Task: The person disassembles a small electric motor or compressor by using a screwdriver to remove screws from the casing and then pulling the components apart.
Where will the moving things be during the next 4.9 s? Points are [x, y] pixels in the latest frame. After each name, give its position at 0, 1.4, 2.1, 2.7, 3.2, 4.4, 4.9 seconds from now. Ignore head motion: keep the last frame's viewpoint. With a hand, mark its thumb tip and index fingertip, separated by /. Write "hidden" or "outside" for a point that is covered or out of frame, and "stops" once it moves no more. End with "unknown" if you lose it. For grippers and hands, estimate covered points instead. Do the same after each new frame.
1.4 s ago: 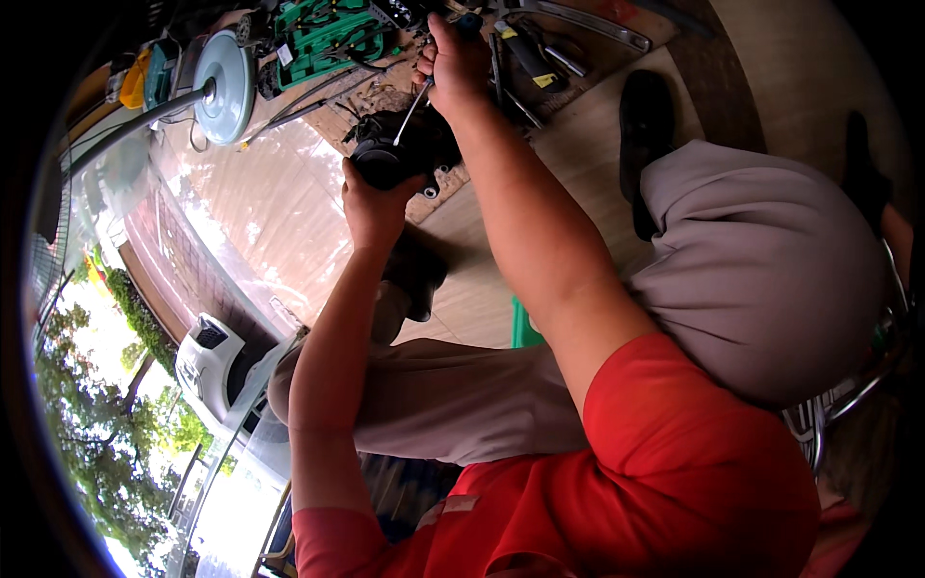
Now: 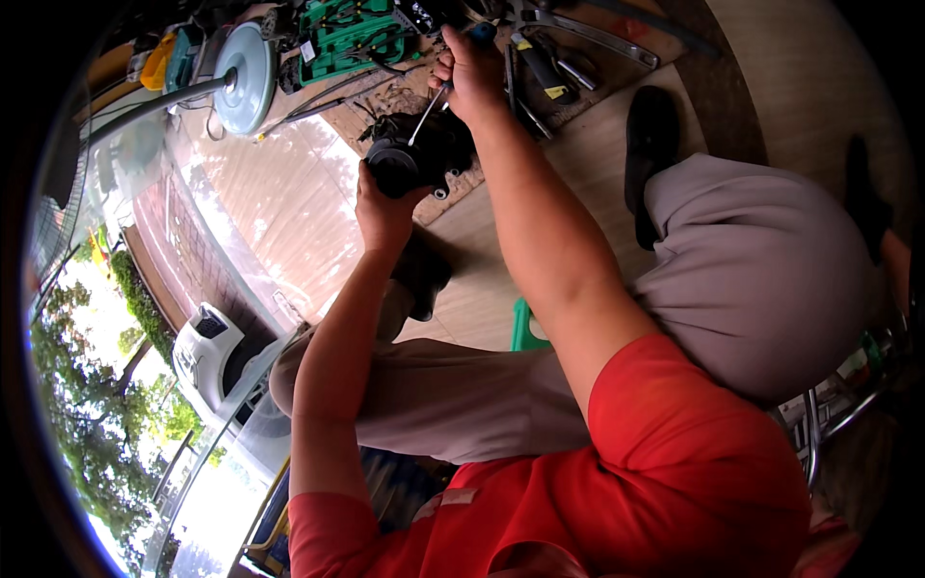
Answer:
left hand: [428, 190]/[362, 163] [435, 185]/[372, 133] stops
right hand: [443, 27]/[454, 45] [456, 28]/[466, 41] [458, 33]/[463, 49] [447, 43]/[457, 61] [465, 37]/[468, 57] [434, 35]/[447, 54] [451, 30]/[455, 48]

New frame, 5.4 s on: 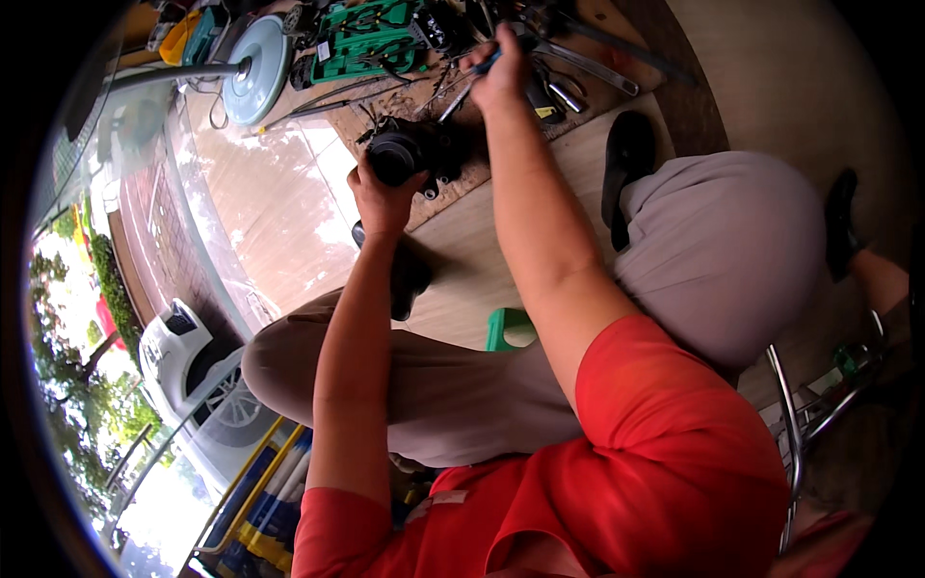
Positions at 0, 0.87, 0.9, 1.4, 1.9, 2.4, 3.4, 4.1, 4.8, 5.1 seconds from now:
blue-handled screwdriver: [474, 78] [411, 46] [417, 37] [352, 125] [368, 138] [357, 139] [342, 153] [367, 147] [375, 149] [386, 135]
left hand: [422, 174]/[365, 150] [432, 166]/[373, 143] [434, 164]/[375, 144] [440, 152]/[379, 154] stops
right hand: [501, 20]/[495, 36] [351, 28]/[395, 35] [348, 33]/[392, 37] [312, 140]/[339, 105] [329, 167]/[359, 126] [327, 181]/[353, 139] [315, 198]/[347, 164] [340, 193]/[367, 160] [348, 194]/[379, 161] [351, 181]/[389, 139]

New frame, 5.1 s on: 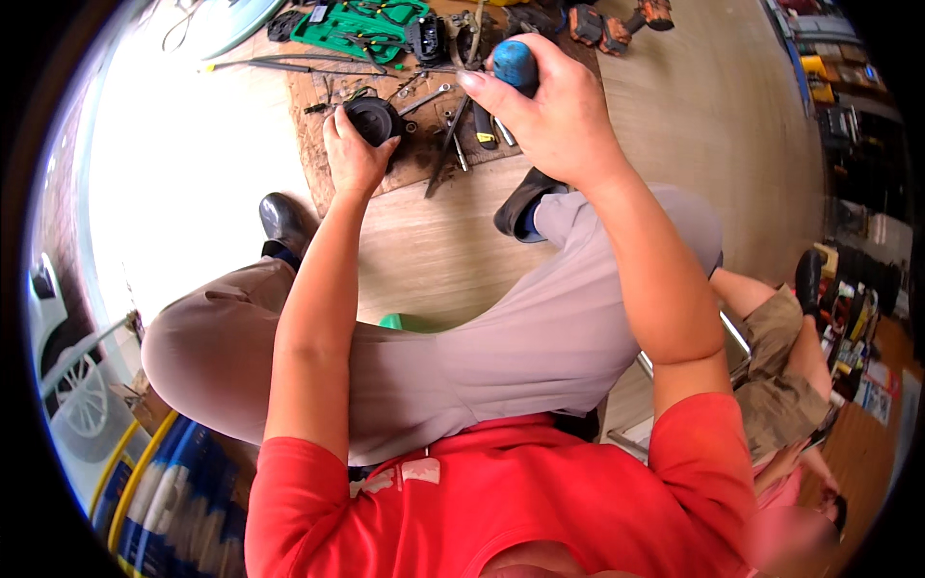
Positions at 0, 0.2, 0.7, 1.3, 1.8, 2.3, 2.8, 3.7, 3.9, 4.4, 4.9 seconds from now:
blue-handled screwdriver: [510, 68] [481, 64] [460, 151] [460, 128] [459, 126] [460, 126] [456, 126] [445, 142] [439, 149] [422, 174] [416, 177]
left hand: [391, 139]/[338, 106] [387, 145]/[350, 97] [370, 124]/[325, 118] [365, 159]/[364, 87] [363, 155]/[364, 88] [363, 156]/[363, 89] [364, 157]/[361, 89] [359, 155]/[367, 93] stops
right hand: [459, 81]/[493, 74] [448, 74]/[486, 57] [465, 131]/[484, 129] [478, 118]/[489, 116] [474, 115]/[484, 118] [473, 115]/[482, 118] [473, 117]/[481, 120] [460, 136]/[466, 136] [450, 152]/[455, 155] [419, 192]/[433, 193] [429, 202]/[430, 200]

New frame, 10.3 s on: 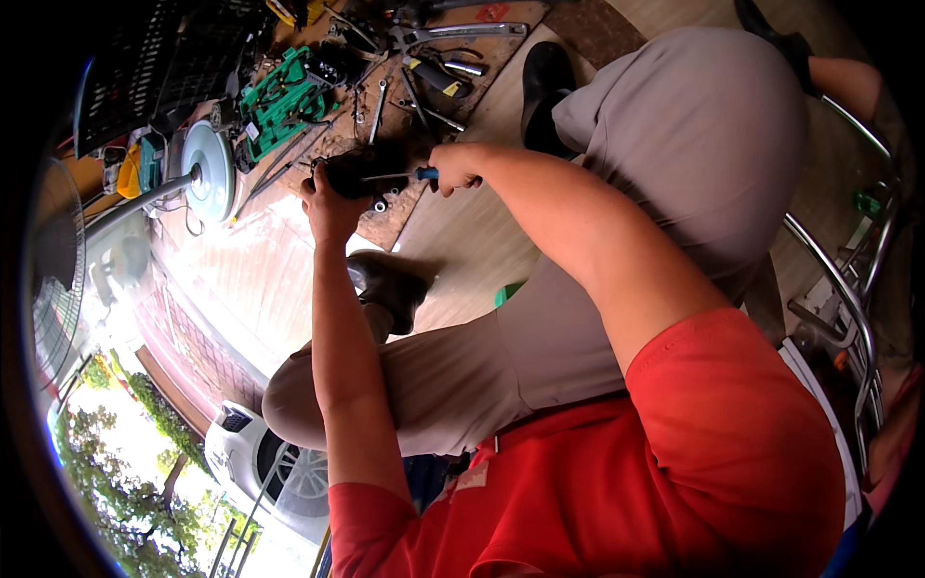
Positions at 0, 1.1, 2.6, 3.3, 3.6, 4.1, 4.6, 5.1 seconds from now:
blue-handled screwdriver: [421, 173] [423, 169] [411, 177] [437, 169] [441, 170] [451, 159] [452, 163] [457, 149]
left hand: [366, 198]/[320, 161] [367, 196]/[322, 158] [355, 207]/[293, 188] [370, 202]/[319, 182] [376, 198]/[321, 179] [380, 194]/[320, 179] [383, 189]/[323, 173] [385, 187]/[325, 172]
right hand: [449, 188]/[447, 190] [451, 176]/[447, 175] [443, 181]/[438, 180] [453, 180]/[453, 175] [458, 182]/[454, 179] [464, 171]/[460, 167] [466, 191]/[463, 190] [470, 165]/[467, 159]

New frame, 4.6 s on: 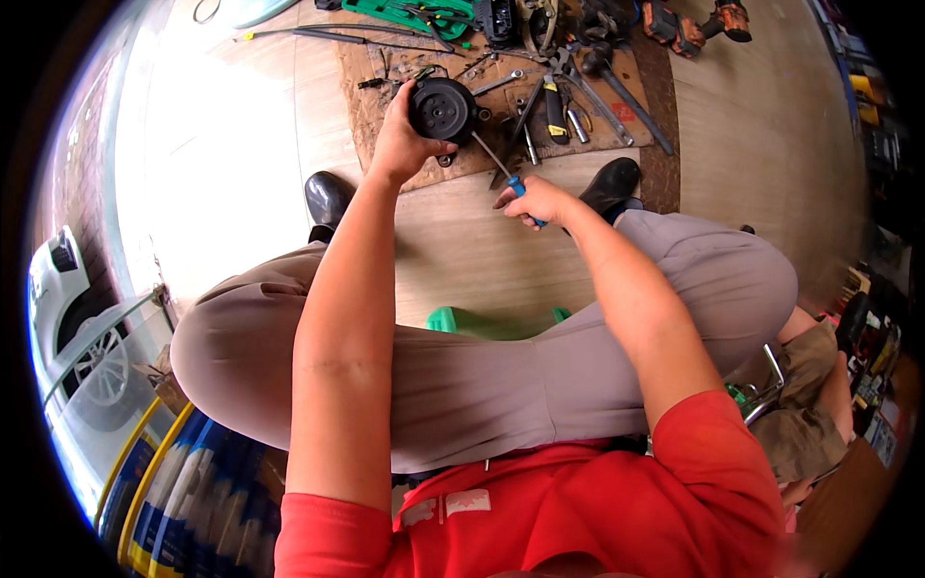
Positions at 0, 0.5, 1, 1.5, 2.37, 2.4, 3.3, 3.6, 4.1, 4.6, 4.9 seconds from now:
blue-handled screwdriver: [513, 181] [521, 174] [522, 176] [509, 194] [497, 149] [495, 152] [489, 157] [485, 160] [485, 166] stops
left hand: [452, 149]/[414, 83] [457, 149]/[418, 84] [457, 149]/[420, 82] [442, 149]/[423, 77] [436, 139]/[424, 74] [433, 142]/[429, 76] [429, 141]/[420, 68] [430, 141]/[427, 71] [433, 144]/[441, 77] stops
right hand: [506, 212]/[498, 207] [521, 194]/[520, 187] [523, 191]/[523, 185] [504, 228]/[499, 225] [503, 176]/[498, 165] [503, 176]/[498, 166] [496, 184]/[491, 175] [495, 189]/[491, 180] [495, 191]/[492, 190] [492, 195]/[486, 194] [503, 187]/[497, 185]

